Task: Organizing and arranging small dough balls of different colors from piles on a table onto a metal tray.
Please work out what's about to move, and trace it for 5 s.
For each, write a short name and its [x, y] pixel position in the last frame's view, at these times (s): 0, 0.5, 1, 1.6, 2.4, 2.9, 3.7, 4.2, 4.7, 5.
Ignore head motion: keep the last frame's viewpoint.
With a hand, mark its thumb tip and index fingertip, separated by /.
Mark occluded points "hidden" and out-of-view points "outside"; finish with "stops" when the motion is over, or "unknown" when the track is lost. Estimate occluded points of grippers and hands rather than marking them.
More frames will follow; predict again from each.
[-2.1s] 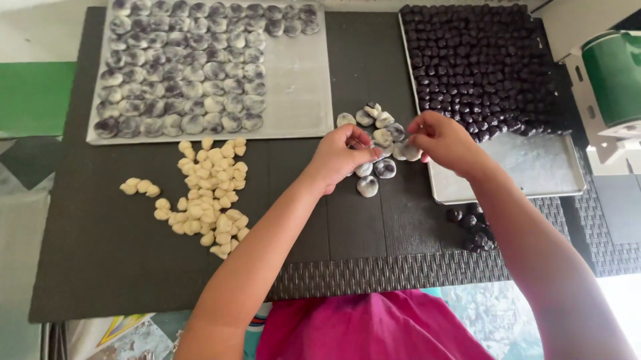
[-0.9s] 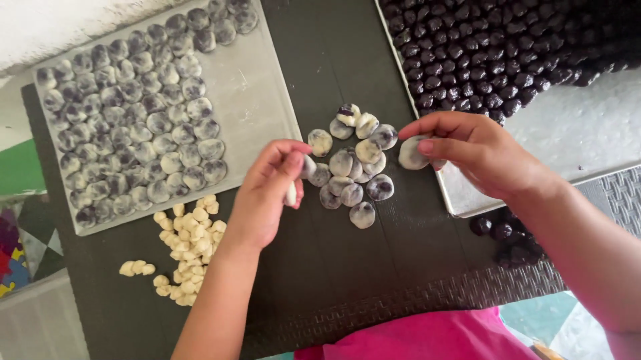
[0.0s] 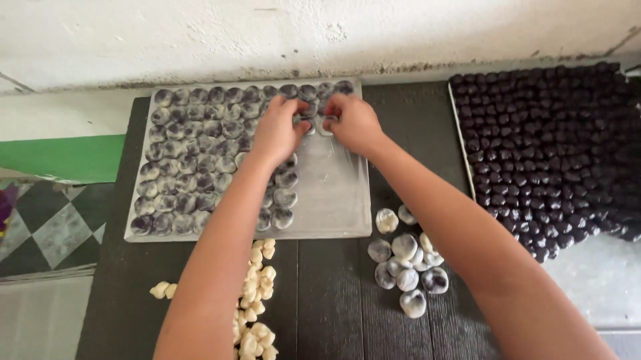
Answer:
marbled purple-white dough discs: [306, 122] [297, 130] [300, 140] [304, 138] [308, 134] stops
marbled purple-white dough discs: [387, 221] [387, 221] [387, 221] [387, 221] [387, 221] [402, 212] [417, 220] [345, 163] [310, 163] [306, 162]
marbled purple-white dough discs: [407, 214] [407, 214] [407, 214] [407, 214] [411, 206] [441, 188] [439, 205] [435, 189] [335, 159] [329, 162]
left hand: [309, 129]/[308, 113] [305, 137]/[306, 117] [307, 145]/[296, 135] [319, 164]/[311, 132] [390, 225]/[382, 211] [417, 212]/[411, 196] [426, 235]/[419, 211] [359, 172]/[359, 156] [311, 163]/[308, 153] [313, 170]/[305, 154]
right hand: [323, 128]/[328, 117] [334, 137]/[322, 110] [323, 153]/[321, 134] [317, 164]/[317, 127] [405, 226]/[406, 195] [444, 177]/[436, 169] [433, 215]/[437, 201] [432, 196]/[435, 182] [327, 164]/[331, 150] [326, 164]/[335, 144]

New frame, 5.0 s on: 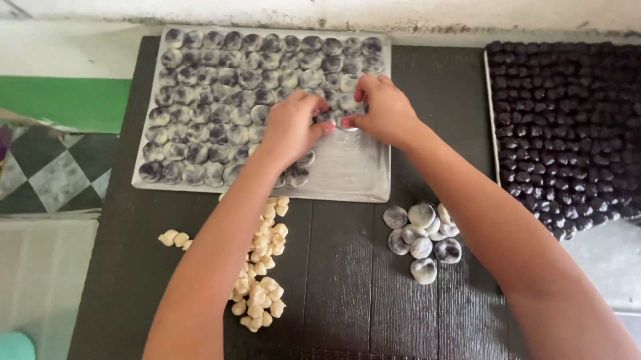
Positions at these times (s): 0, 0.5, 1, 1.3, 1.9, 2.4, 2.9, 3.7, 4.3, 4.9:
marbled purple-white dough discs: [324, 120] [322, 135] [324, 133] stops
marbled purple-white dough discs: [349, 122] [348, 139] [346, 133] stops
marbled purple-white dough discs: [396, 217] [396, 217] [396, 217] [396, 217] [396, 217] [392, 216] [423, 244] [410, 239] [418, 282] [356, 278]
marbled purple-white dough discs: [448, 251] [448, 251] [448, 251] [448, 251] [448, 251] [448, 251] [448, 251] [477, 270] [488, 338] [436, 317]
left hand: [331, 129]/[324, 111] [327, 142]/[328, 120] [330, 153]/[322, 130] [332, 170]/[332, 138] [346, 161]/[350, 127] [396, 216]/[396, 211] [434, 263]/[431, 242] [433, 251]/[420, 233] [428, 289]/[430, 280] [367, 284]/[366, 267]
right hand: [346, 124]/[357, 103] [350, 144]/[339, 122] [350, 151]/[348, 127] [341, 157]/[339, 126] [395, 161]/[392, 135] [422, 229]/[423, 218] [486, 236]/[483, 219] [468, 281]/[467, 256] [485, 344]/[478, 323] [428, 330]/[428, 301]

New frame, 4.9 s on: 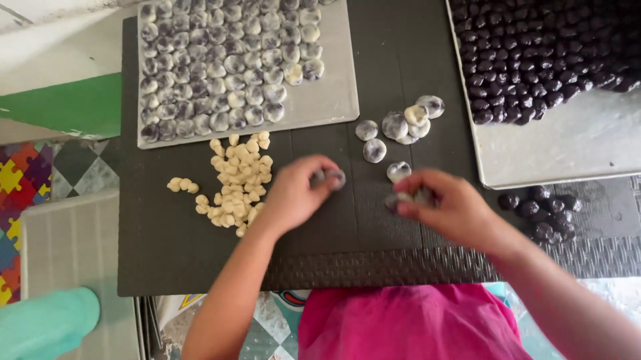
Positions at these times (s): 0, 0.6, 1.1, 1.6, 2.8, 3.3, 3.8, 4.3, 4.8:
marbled purple-white dough discs: [330, 179] [295, 90] [297, 90] [294, 93] hidden hidden [295, 105] stops
marbled purple-white dough discs: [406, 200] [319, 85] [316, 85] [315, 89] [316, 104] stops
marbled purple-white dough discs: [395, 126] [395, 126] [395, 126] [395, 126] [395, 126] [395, 126] [395, 126] [396, 128] [368, 153]
marbled purple-white dough discs: [416, 115] [416, 115] [416, 115] [416, 115] [416, 115] [416, 115] [417, 114] [448, 166] [444, 156]
left hand: [339, 181]/[337, 167] [300, 98]/[295, 88] [304, 99]/[295, 81] [299, 89]/[283, 70] [299, 119]/[292, 92] [318, 142]/[298, 97] [383, 138]/[386, 129] [404, 135]/[407, 119] [378, 152]/[381, 139]
right hand: [398, 210]/[398, 188] [318, 96]/[320, 78] [313, 95]/[318, 75] [314, 87]/[322, 70] [310, 123]/[301, 86] [323, 126]/[312, 93] [421, 113]/[419, 98] [447, 165]/[448, 151] [444, 161]/[439, 148]

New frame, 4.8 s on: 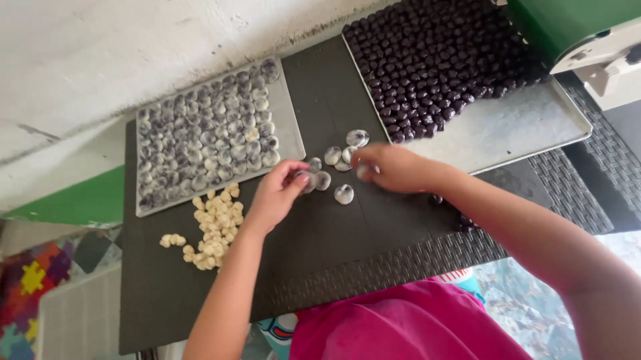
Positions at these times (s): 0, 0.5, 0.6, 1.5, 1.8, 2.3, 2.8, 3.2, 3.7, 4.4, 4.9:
marbled purple-white dough discs: [303, 180] [329, 157] [330, 155] [303, 151] [272, 224] [271, 245] [263, 239] [265, 243] [261, 244] [258, 248] [265, 262]
marbled purple-white dough discs: [366, 171] [356, 138] [352, 135] [357, 138] [359, 144] [293, 95] [274, 89] [273, 92] stops
left hand: [309, 177]/[311, 167] [328, 155]/[330, 146] [331, 156]/[331, 147] [309, 156]/[316, 148] [277, 228]/[280, 217] [280, 246]/[279, 239] [273, 238]/[270, 236] [275, 240]/[271, 237] [274, 239]/[271, 238] [270, 245]/[267, 237] [275, 258]/[273, 239]
right hand: [367, 175]/[362, 166] [354, 148]/[354, 134] [354, 148]/[352, 134] [354, 143]/[359, 138] [362, 152]/[359, 146] [290, 96]/[291, 90] [268, 90]/[271, 84] [268, 89]/[266, 85] [266, 104]/[259, 86] [260, 153]/[249, 134] [291, 139]/[292, 136]

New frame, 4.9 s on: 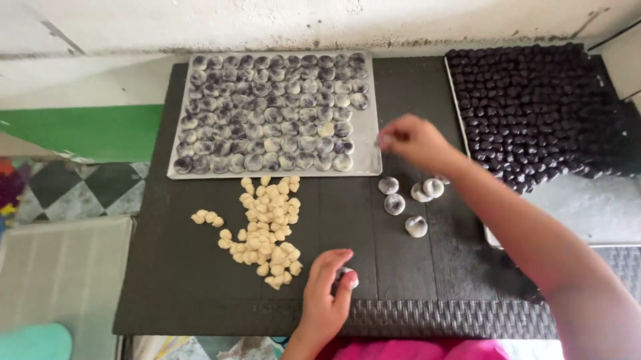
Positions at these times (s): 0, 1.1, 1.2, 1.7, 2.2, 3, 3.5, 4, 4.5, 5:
marbled purple-white dough discs: [347, 278] [347, 139] [353, 120] [360, 122] [360, 120] [361, 117] [361, 117] [361, 117] [361, 117] hidden
marbled purple-white dough disc: [389, 185] [389, 185] [389, 185] [389, 185] [389, 185] [385, 183] [348, 169] [362, 155] [362, 158] [361, 161]
marbled purple-white dough disc: hidden hidden hidden hidden hidden [436, 171] [360, 144] [372, 144] [361, 142] [361, 142]
left hand: [351, 274]/[352, 252] [358, 142]/[353, 124] [360, 125]/[358, 109] [350, 113]/[351, 100] [360, 137]/[352, 115] [388, 192]/[384, 178] [354, 173]/[347, 162] [362, 155]/[358, 149] [357, 186]/[354, 158] [340, 143]/[331, 124]
right hand: [381, 145]/[379, 142] [379, 101]/[376, 96] [384, 102]/[382, 94] [369, 127]/[369, 111] [360, 142]/[357, 117] [433, 174]/[433, 159] [360, 148]/[360, 132] [373, 151]/[373, 136] [358, 189]/[359, 155] [356, 125]/[358, 95]

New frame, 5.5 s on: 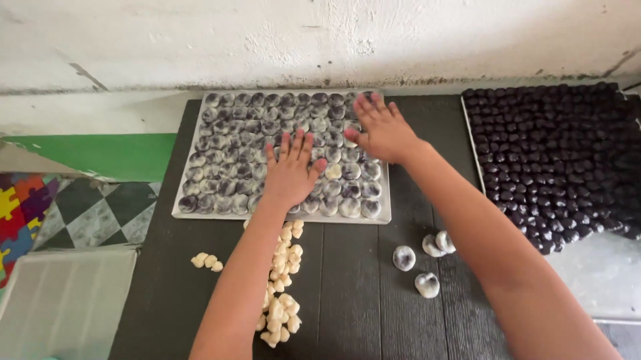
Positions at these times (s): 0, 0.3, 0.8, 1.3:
left hand: [324, 160]/[311, 136] [326, 163]/[312, 138] [265, 184]/[248, 159] [232, 162]/[226, 152]
right hand: [348, 137]/[356, 108] [344, 151]/[350, 120] [319, 188]/[329, 148] [325, 168]/[332, 134]

